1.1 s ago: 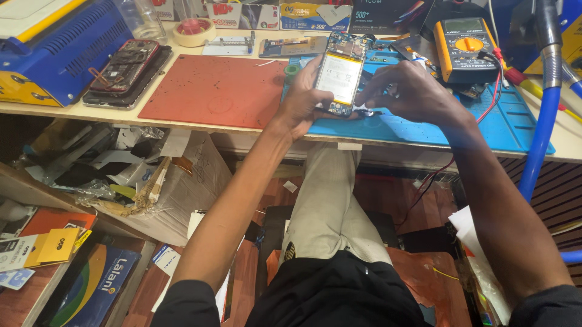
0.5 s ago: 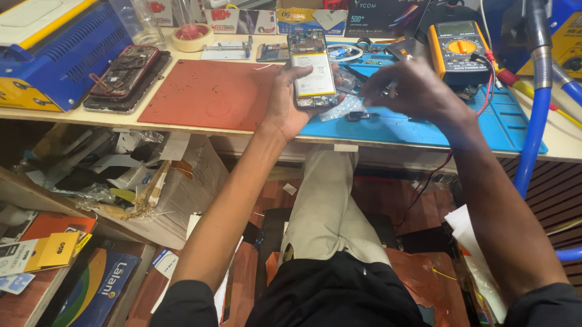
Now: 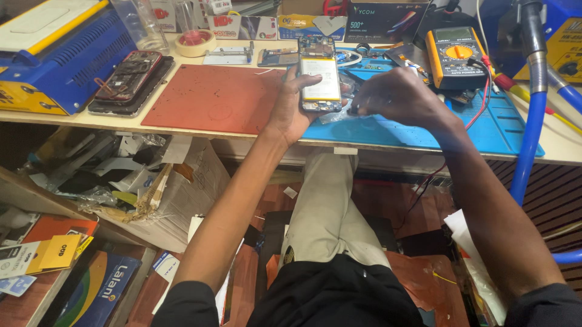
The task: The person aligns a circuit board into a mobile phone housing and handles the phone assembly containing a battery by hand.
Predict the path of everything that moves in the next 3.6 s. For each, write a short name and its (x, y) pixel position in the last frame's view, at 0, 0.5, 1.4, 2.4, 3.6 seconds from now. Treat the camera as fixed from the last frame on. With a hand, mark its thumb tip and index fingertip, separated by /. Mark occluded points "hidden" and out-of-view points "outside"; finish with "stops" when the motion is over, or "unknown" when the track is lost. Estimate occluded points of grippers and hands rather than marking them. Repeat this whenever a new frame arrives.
open phone housing with white battery: (319, 74) (333, 75) (333, 81) stops
small dark circuit board: (356, 113) (330, 109) (329, 115) hidden (334, 107)
left hand: (318, 78)/(323, 59) (326, 80)/(333, 62) (327, 83)/(334, 64) (324, 80)/(322, 57) (327, 78)/(341, 73)
right hand: (363, 108)/(356, 103) (335, 102)/(331, 93) (336, 114)/(325, 108) (329, 124)/(324, 111) (436, 99)/(426, 76)

